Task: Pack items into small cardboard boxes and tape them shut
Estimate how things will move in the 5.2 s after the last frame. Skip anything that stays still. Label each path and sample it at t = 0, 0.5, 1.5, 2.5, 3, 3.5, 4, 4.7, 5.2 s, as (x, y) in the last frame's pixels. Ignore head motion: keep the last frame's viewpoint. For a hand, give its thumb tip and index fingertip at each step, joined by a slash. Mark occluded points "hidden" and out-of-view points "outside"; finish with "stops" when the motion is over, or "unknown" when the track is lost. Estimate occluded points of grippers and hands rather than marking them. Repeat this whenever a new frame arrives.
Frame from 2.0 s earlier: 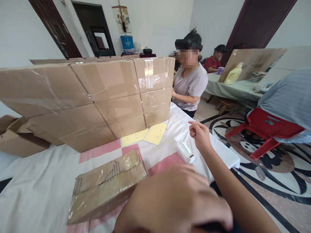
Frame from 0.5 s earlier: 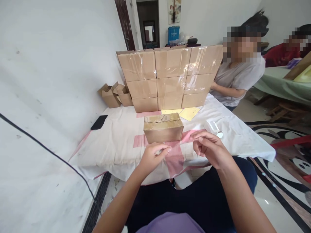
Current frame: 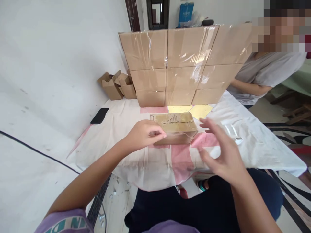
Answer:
strip of clear tape: (179, 135) (172, 162) hidden hidden hidden hidden hidden hidden hidden
left hand: (165, 135)/(164, 139) (171, 157)/(167, 163) (245, 154)/(234, 154) (239, 136)/(240, 138) (238, 132)/(239, 135) (235, 133)/(238, 136) (238, 134)/(240, 136) (235, 132)/(239, 135) (232, 130)/(234, 133)
right hand: (195, 146)/(198, 121) (177, 162)/(179, 173) (266, 164)/(253, 153) (258, 154)/(247, 147) (255, 151)/(244, 145) (245, 151)/(238, 149) (267, 149)/(264, 146) (246, 143)/(246, 149) (237, 147)/(239, 151)

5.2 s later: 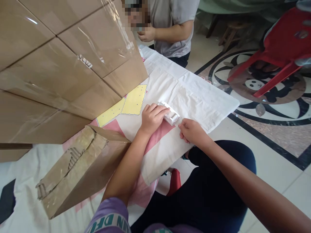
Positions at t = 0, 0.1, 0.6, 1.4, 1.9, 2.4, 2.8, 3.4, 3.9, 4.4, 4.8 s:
strip of clear tape: hidden hidden hidden hidden (176, 122) (105, 204) outside (35, 183) (35, 193) (45, 191) (49, 186)
left hand: (165, 111)/(170, 112) (162, 109)/(167, 110) (158, 110)/(160, 107) (120, 189)/(123, 184) (123, 191)/(126, 186) (100, 215)/(105, 206) (74, 232)/(74, 227) (41, 162)/(51, 164) (64, 154)/(72, 159) (64, 154)/(70, 160) (68, 154)/(74, 159)
right hand: (180, 126)/(182, 130) (180, 126)/(183, 130) (186, 114)/(184, 110) (180, 119)/(180, 122) (177, 121)/(182, 121) (106, 228)/(102, 206) outside (29, 187)/(32, 189) (43, 196)/(33, 203) (58, 216)/(45, 200) (69, 202)/(42, 194)

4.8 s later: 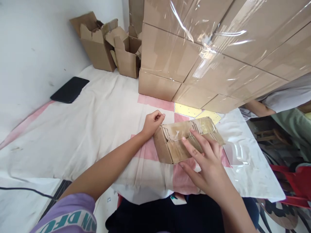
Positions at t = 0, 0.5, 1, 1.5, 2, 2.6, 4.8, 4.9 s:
small taped cardboard box: (189, 138) (195, 149) (291, 209) outside outside stops
left hand: (165, 114)/(160, 120) (169, 120)/(162, 124) unknown
right hand: (181, 159)/(179, 138) (207, 156)/(203, 125) (261, 224)/(280, 188) (308, 182)/outside (252, 138)/(257, 136) (245, 140)/(241, 138) stops

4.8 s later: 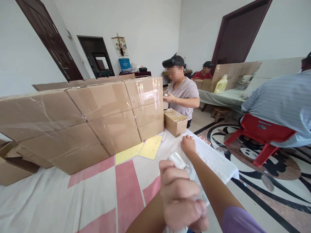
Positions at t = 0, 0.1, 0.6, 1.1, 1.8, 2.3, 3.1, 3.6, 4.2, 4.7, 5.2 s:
small tape roll: (166, 96) (166, 96) (166, 96) (166, 96) (183, 104) (181, 98) hidden hidden outside (159, 193) (161, 183)
left hand: (199, 199)/(193, 212) (195, 186)/(191, 196) (182, 152)/(182, 157) unknown
right hand: (184, 141)/(183, 140) (184, 141)/(183, 140) (184, 141)/(183, 140) (183, 141)/(183, 140) (184, 142)/(183, 140) (184, 141)/(183, 140) (185, 142)/(181, 138) (182, 182)/(175, 171) (182, 164)/(178, 160) (179, 160)/(177, 155) (180, 157)/(176, 156)

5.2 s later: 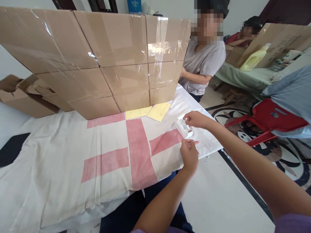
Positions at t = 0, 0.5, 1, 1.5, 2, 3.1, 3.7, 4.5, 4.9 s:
right hand: (187, 123)/(183, 121) (185, 122)/(183, 122) (180, 122)/(183, 121) (184, 123)/(180, 122) (182, 122)/(179, 121) (186, 124)/(181, 121) stops

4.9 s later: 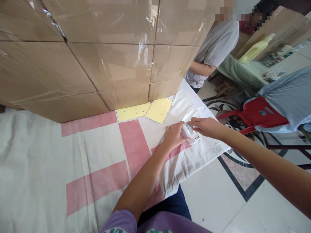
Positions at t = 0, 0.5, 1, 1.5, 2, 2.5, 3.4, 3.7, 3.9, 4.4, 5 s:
white tape dispenser: (190, 134) (191, 134) (191, 134) (191, 133) (191, 132) (190, 132) (189, 135) (188, 135) (192, 136) (204, 144) (212, 148)
small tape roll: (188, 128) (188, 129) (188, 129) (190, 128) (189, 125) (185, 125) (186, 127) (181, 122) (185, 124) (198, 135) (201, 149)
left hand: (190, 138)/(186, 123) (190, 138)/(187, 123) (189, 138)/(186, 123) (190, 139)/(187, 123) (190, 139)/(185, 121) (190, 138)/(184, 119) (184, 123)/(183, 118) (180, 119)/(179, 117) (185, 120)/(184, 119) (201, 130)/(197, 130) (196, 152)/(204, 148)
right hand: (193, 128)/(187, 125) (193, 128)/(187, 126) (195, 128)/(186, 127) (194, 129)/(187, 125) (194, 126)/(188, 123) (189, 126)/(180, 120) (193, 133)/(188, 126) (199, 140)/(195, 139) (206, 142)/(202, 143) (228, 156)/(221, 158) (231, 162)/(223, 153)

